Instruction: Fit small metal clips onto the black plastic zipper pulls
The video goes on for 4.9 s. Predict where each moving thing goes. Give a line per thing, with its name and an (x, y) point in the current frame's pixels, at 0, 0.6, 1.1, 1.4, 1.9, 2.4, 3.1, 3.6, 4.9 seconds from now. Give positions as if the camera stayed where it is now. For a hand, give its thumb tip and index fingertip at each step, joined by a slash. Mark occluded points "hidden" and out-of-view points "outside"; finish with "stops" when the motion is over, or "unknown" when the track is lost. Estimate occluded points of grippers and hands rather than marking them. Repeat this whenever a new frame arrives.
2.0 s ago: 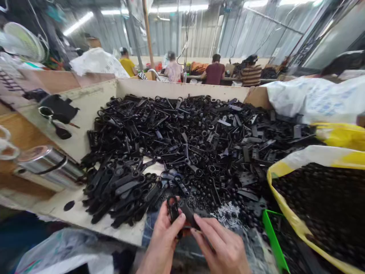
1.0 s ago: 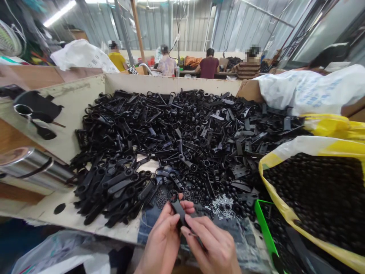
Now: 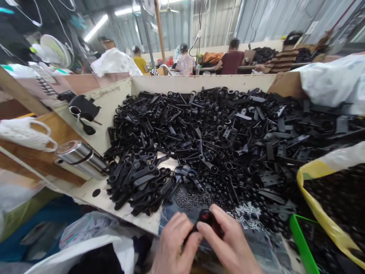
black plastic pull with ring end: (201, 224) (141, 182) hidden hidden hidden hidden hidden hidden hidden
black plastic pull with ring end: hidden (197, 182) (190, 215) (183, 226) (196, 225) (203, 234) (204, 234) (201, 240) (196, 245)
left hand: (199, 230)/(206, 242) (158, 178)/(156, 180) (191, 198)/(194, 199) (194, 213)/(192, 211) (206, 230)/(206, 228) (209, 242)/(210, 241) (206, 235)/(212, 229) (202, 243)/(208, 221) (207, 252)/(204, 241)
right hand: (201, 221)/(211, 235) (202, 189)/(202, 185) (204, 218)/(206, 237) (204, 175)/(200, 177) (209, 216)/(204, 218) (215, 228)/(210, 232) (214, 233)/(208, 236) (207, 240)/(203, 234) (203, 248)/(195, 229)

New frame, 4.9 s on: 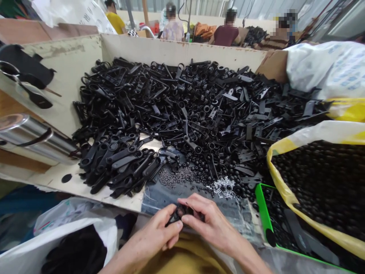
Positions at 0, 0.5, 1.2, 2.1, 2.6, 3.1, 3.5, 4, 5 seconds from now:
black plastic pull with ring end: (176, 216) (181, 194) (178, 195) (168, 195) (170, 199) (173, 203) (177, 207) (179, 203) (176, 199)
small metal clip: hidden hidden (193, 194) (187, 193) (184, 200) (187, 200) (185, 201) (184, 200) (181, 203)
left hand: (186, 221)/(184, 212) (175, 195)/(180, 199) (171, 195)/(177, 196) (184, 191)/(179, 199) (187, 196)/(180, 205) (188, 197)/(177, 206) (185, 216)/(186, 199) (186, 212)/(180, 191) (180, 201)/(180, 200)
right hand: (183, 218)/(175, 204) (204, 193)/(199, 198) (195, 193)/(192, 197) (190, 193)/(187, 196) (186, 200)/(184, 202) (191, 202)/(186, 202) (191, 203)/(185, 201) (188, 204)/(185, 204) (190, 204)/(185, 213)

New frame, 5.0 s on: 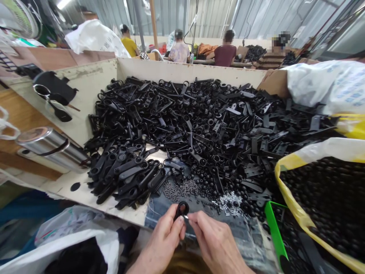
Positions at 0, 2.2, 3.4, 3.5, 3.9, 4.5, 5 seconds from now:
black plastic pull with ring end: (180, 213) (182, 207) (184, 202) (185, 202) (184, 202) (200, 214) (192, 216)
flat black plastic cover: hidden (259, 171) (186, 206) (187, 205) hidden hidden hidden
left hand: (185, 216)/(185, 215) (195, 201)/(190, 195) (182, 203)/(185, 190) (185, 201)/(188, 189) (189, 200)/(187, 190) (190, 227)/(187, 202) (190, 219)/(193, 223)
right hand: (195, 220)/(190, 230) (257, 171)/(252, 173) (194, 222)/(187, 210) (195, 221)/(187, 208) (193, 216)/(190, 205) (200, 205)/(201, 215) (194, 209)/(198, 220)

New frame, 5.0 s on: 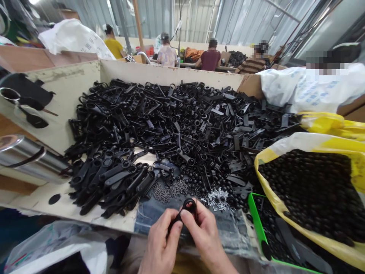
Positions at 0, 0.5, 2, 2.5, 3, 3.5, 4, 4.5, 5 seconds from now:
black plastic pull with ring end: (182, 215) (180, 218) (194, 224) (184, 222) (182, 217) (172, 213) (116, 180) (127, 184) (127, 184)
black plastic pull with ring end: hidden hidden hidden hidden hidden hidden (167, 166) (169, 166) (156, 210)
left hand: (179, 219)/(183, 222) (177, 226)/(181, 228) (188, 235)/(197, 236) (182, 232)/(184, 212) (176, 227)/(179, 213) (171, 216)/(175, 209) (122, 174)/(119, 166) (146, 197)/(150, 193) (163, 192)/(164, 189)
right hand: (183, 208)/(187, 218) (179, 218)/(178, 221) (188, 230)/(182, 207) (183, 223)/(177, 219) (179, 218)/(173, 217) (181, 224)/(180, 200) (176, 179)/(172, 177) (175, 168)/(178, 173) (163, 172)/(161, 170)

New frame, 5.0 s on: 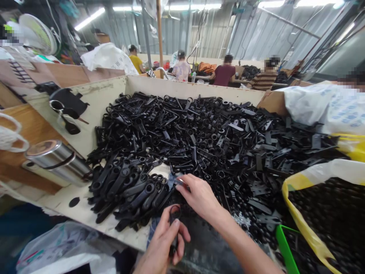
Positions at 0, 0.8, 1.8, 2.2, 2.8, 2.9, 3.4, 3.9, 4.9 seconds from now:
black plastic pull with ring end: (174, 231) (190, 239) (196, 247) (200, 245) (190, 261) (190, 261) (186, 256) (186, 263) (192, 226)
left hand: (181, 212)/(180, 206) (195, 232)/(199, 223) (205, 247)/(210, 243) (188, 255)/(199, 230) (201, 258)/(197, 248) (201, 257)/(198, 251) (194, 255)/(192, 250) (197, 260)/(196, 258) (195, 225)/(193, 230)
right hand: (180, 187)/(177, 184) (207, 227)/(195, 221) (213, 247)/(203, 238) (202, 241)/(196, 230) (200, 240)/(188, 232) (200, 239)/(187, 232) (199, 253)/(192, 238) (195, 249)/(185, 236) (213, 228)/(209, 237)

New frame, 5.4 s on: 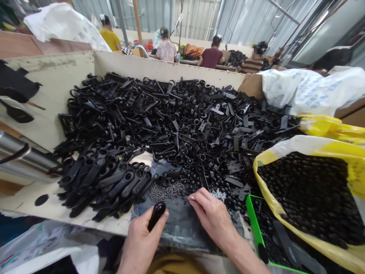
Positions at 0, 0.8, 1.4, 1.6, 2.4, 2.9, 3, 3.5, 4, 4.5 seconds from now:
black plastic pull with ring end: (156, 216) (158, 211) (164, 212) (164, 211) (170, 222) (173, 217) (172, 216) (169, 214) (165, 215) (165, 215)
small metal clip: (190, 199) (176, 209) (178, 213) (180, 211) (176, 217) (177, 217) (176, 214) (176, 218) (170, 216) hidden
left hand: (167, 212)/(167, 215) (173, 206)/(170, 214) (178, 210)/(174, 218) (180, 208)/(175, 216) (177, 230)/(164, 211) (177, 220)/(178, 215) (177, 219)/(176, 212) (175, 218)/(171, 215) (173, 217)/(168, 214) (173, 216)/(168, 210)
right hand: (193, 198)/(189, 204) (179, 207)/(176, 210) (178, 214)/(176, 217) (182, 211)/(179, 211) (181, 219)/(177, 219) (182, 218)/(182, 236) (183, 221)/(174, 225) (185, 221)/(177, 226) (179, 220)/(172, 228) (179, 226)/(172, 226)

